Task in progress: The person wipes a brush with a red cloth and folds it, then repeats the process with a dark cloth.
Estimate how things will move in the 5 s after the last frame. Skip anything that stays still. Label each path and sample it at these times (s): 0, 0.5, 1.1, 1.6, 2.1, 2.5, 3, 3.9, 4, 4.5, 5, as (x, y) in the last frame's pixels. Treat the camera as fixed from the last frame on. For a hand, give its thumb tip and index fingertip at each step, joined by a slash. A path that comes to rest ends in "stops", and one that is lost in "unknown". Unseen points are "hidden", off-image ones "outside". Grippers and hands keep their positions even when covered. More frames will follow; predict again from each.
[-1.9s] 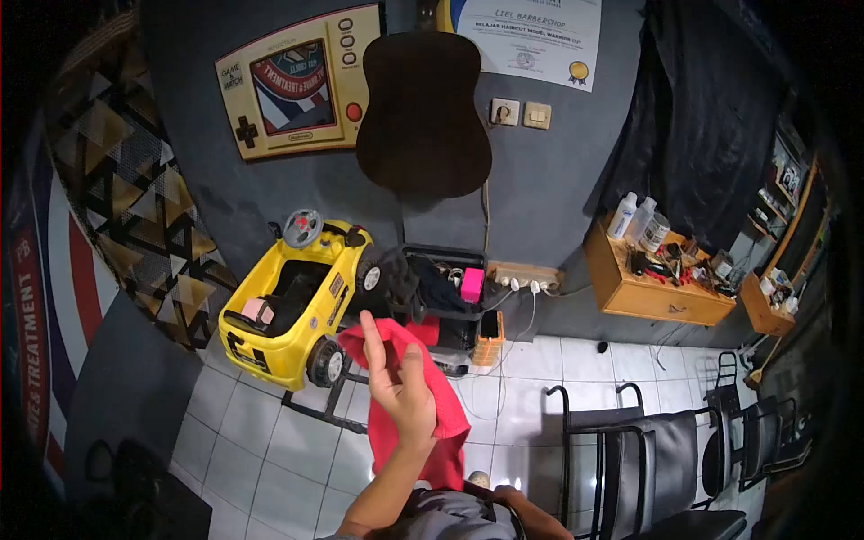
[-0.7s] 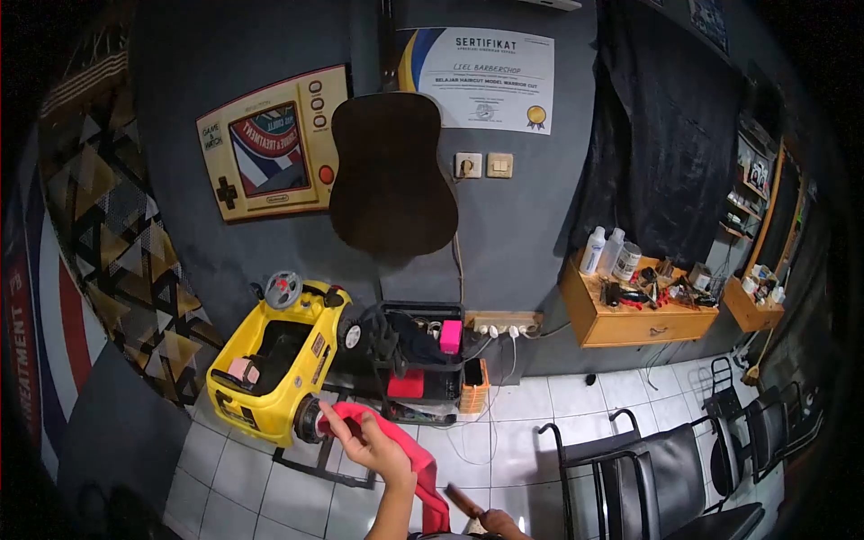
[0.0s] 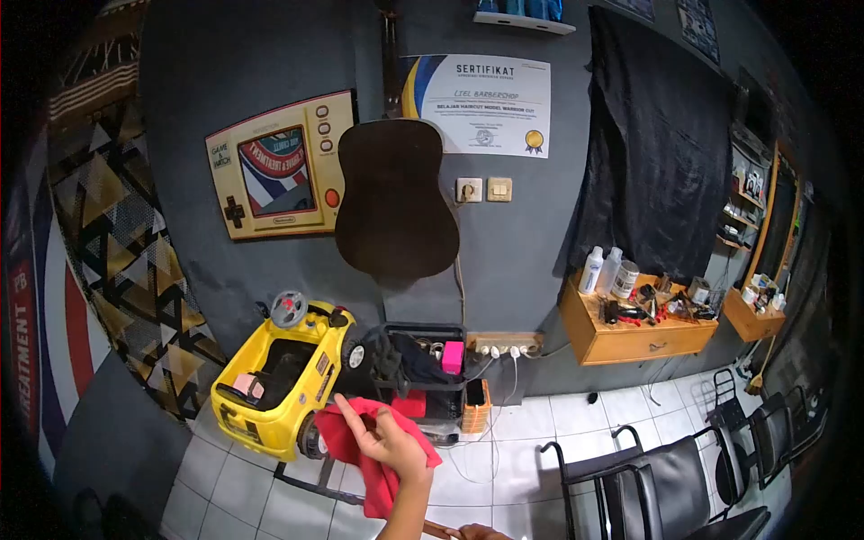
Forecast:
red cloth: (373, 451) (417, 455) (430, 457) (431, 451) (443, 469) (459, 462) (451, 474) (450, 476) (453, 478) (465, 488) (463, 500)
wooden brush: (440, 531) (474, 456) (464, 454) (456, 453) (487, 499) (474, 424) (488, 514) (480, 520) (493, 497) (481, 495) (465, 491)
left hand: (381, 412)/(339, 396) (380, 422)/(339, 406) (398, 416)/(357, 393) (446, 431)/(426, 400) (428, 434)/(411, 402) (483, 446)/(476, 407) (455, 453)/(452, 416) (455, 450)/(456, 440) (456, 453)/(457, 446) (483, 462)/(485, 454) (464, 478)/(471, 469)
right hand: (446, 532)/(457, 535) (484, 486)/(475, 504) (473, 537)/(481, 536) (467, 481)/(463, 505) (496, 507)/(494, 526) (478, 483)/(464, 493) (493, 522)/(494, 537) (488, 526)/(498, 536) (501, 508)/(501, 525) (468, 508)/(473, 520) (491, 514)/(492, 524)

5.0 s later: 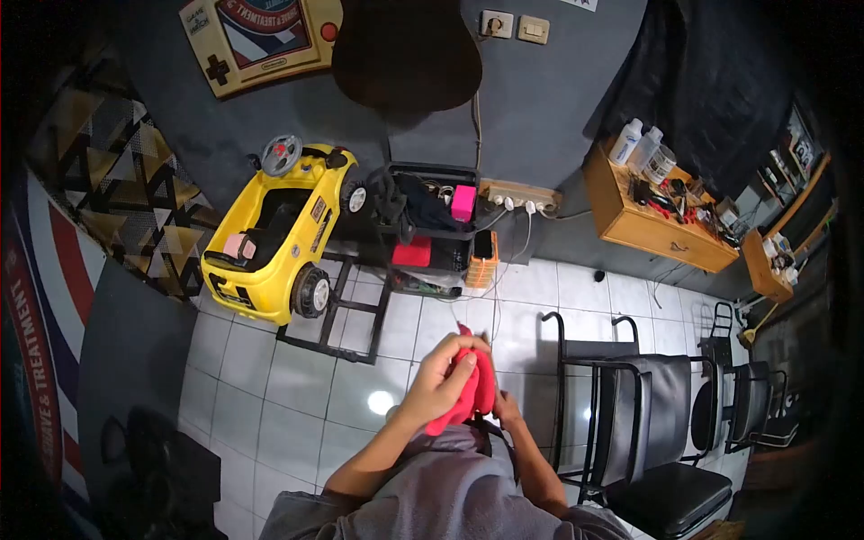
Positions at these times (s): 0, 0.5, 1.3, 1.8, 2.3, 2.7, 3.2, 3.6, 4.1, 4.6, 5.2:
red cloth: (468, 387) (446, 391) (444, 375) (440, 367) (440, 336) (434, 376) (444, 359) (427, 395) (412, 350) (401, 421) (413, 420)
wooden brush: (468, 364) (447, 359) (501, 296) (452, 404) (505, 365) (457, 388) (496, 400) (450, 389) (457, 354) (422, 373) (473, 369)
left hand: (473, 358)/(482, 348) (439, 405)/(441, 392) (410, 329)/(417, 325) (402, 397)/(410, 393) (404, 328)/(406, 310) (394, 415)/(405, 404) (381, 374)/(390, 355) (382, 404)/(399, 390) (361, 370)/(377, 351) (373, 431)/(387, 417) (408, 420)/(409, 419)
right hand: (490, 389)/(490, 401) (474, 413)/(476, 401) (515, 359)/(513, 341) (492, 421)/(487, 416) (508, 343)/(513, 328) (485, 415)/(480, 409) (510, 367)/(507, 358) (484, 414)/(482, 408) (489, 377)/(477, 354) (445, 415)/(440, 409) (458, 416)/(458, 408)

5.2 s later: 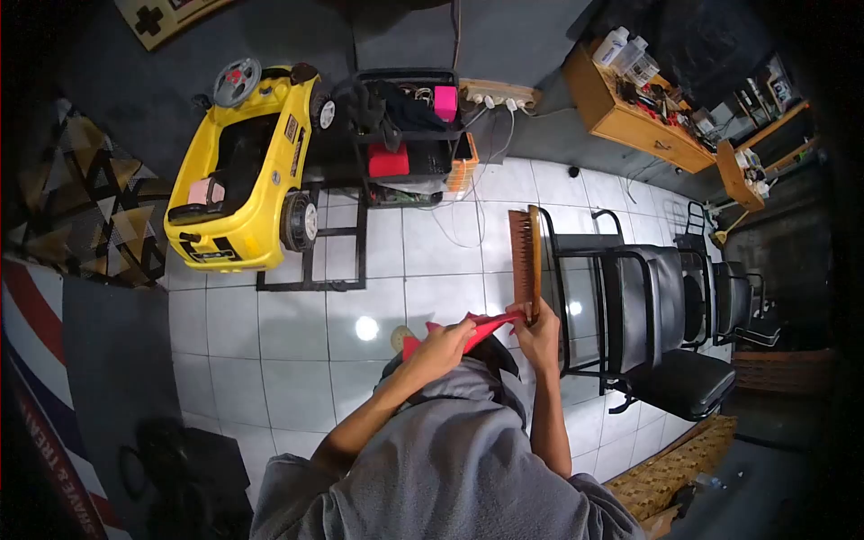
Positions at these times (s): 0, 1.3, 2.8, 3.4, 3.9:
red cloth: (475, 331) (597, 269) (612, 240) (602, 257) (568, 243)
wooden brush: (527, 262) (547, 294) hidden (598, 227) (505, 312)
left hand: (473, 333)/(471, 332) (602, 229)/(599, 249) (600, 180)/(606, 196) (609, 216)/(601, 227) (551, 182)/(558, 186)
right hand: (520, 316)/(518, 307) (558, 303)/(547, 324) (510, 312)/(513, 317) (594, 262)/(570, 289) (515, 328)/(517, 320)

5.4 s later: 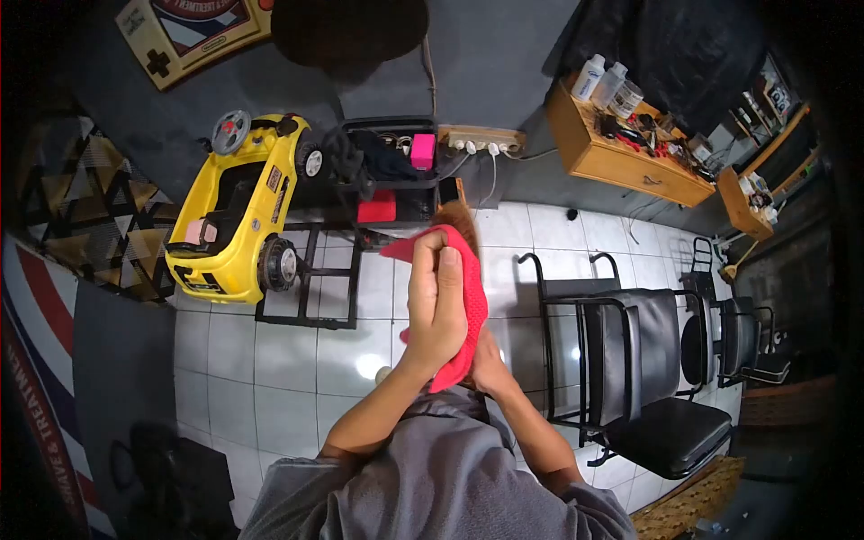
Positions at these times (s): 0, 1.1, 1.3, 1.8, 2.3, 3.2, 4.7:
red cloth: (466, 308) (429, 308) (416, 316) (451, 316) (386, 312) (396, 299) (425, 272)
wooden brush: (462, 243) hidden hidden (479, 281) (470, 383) (469, 383) (464, 276)
left hand: (447, 250)/(462, 242) (407, 241)/(425, 241) (384, 244)/(401, 239) (445, 262)/(449, 255) (321, 234)/(338, 225) (338, 216)/(347, 206) (444, 276)/(397, 202)
right hand: (479, 316)/(445, 325) (442, 351)/(446, 356) (466, 368)/(478, 380) (482, 319)/(452, 334) (466, 373)/(479, 377) (472, 376)/(487, 390) (481, 322)/(463, 358)

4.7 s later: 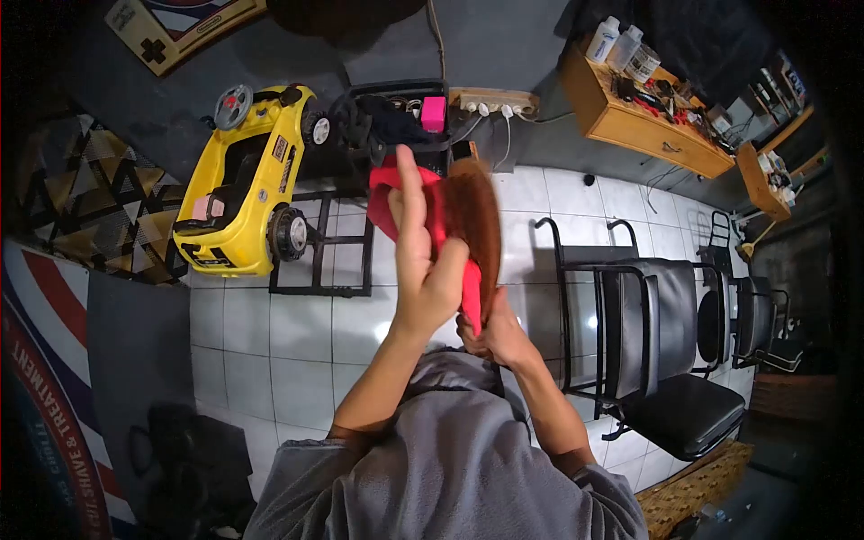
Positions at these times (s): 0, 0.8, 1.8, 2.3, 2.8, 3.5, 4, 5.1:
red cloth: (432, 229) (403, 242) (406, 225) (369, 243) (403, 237) (395, 265) (438, 235) (469, 226)
wooden brush: (477, 236) (482, 244) (494, 219) (461, 341) (452, 237) (476, 322) hidden hidden
left hand: (454, 234)/(400, 154) (426, 239)/(352, 178) (423, 234)/(346, 168) (350, 231)/(276, 169) (403, 242)/(334, 182) (364, 244)/(323, 167) (446, 222)/(413, 155) (491, 240)/(469, 166)
right hand: (495, 285)/(477, 324) (499, 287)/(490, 319) (499, 265)/(475, 304) (470, 343)/(480, 343) (479, 269)/(461, 309) (483, 325)/(494, 337) (441, 298)/(434, 304) (469, 331)/(475, 328)

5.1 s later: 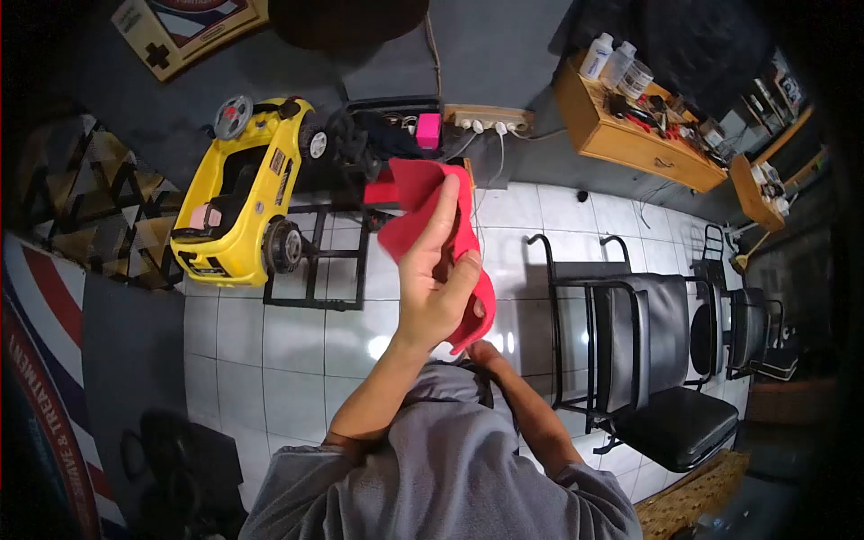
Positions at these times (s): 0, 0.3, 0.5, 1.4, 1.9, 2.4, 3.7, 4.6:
red cloth: (452, 243) (451, 260) (464, 267) (458, 319) (472, 304) (474, 308) (437, 259) (395, 238)
wooden brush: hidden (484, 300) (523, 251) (518, 267) (539, 249) (547, 258) hidden (455, 334)
left hand: (474, 256)/(453, 186) (457, 263)/(435, 200) (473, 281)/(458, 220) (458, 301)/(468, 275) (453, 300)/(455, 285) (480, 278)/(478, 280) (429, 189)/(431, 153) (367, 197)/(333, 166)
right hand: (459, 346)/(465, 343) (494, 321)/(487, 345) (530, 280)/(499, 301) (498, 302)/(494, 306) (493, 292)/(492, 294) (540, 292)/(508, 320) (467, 353)/(480, 357) (467, 346)/(475, 354)

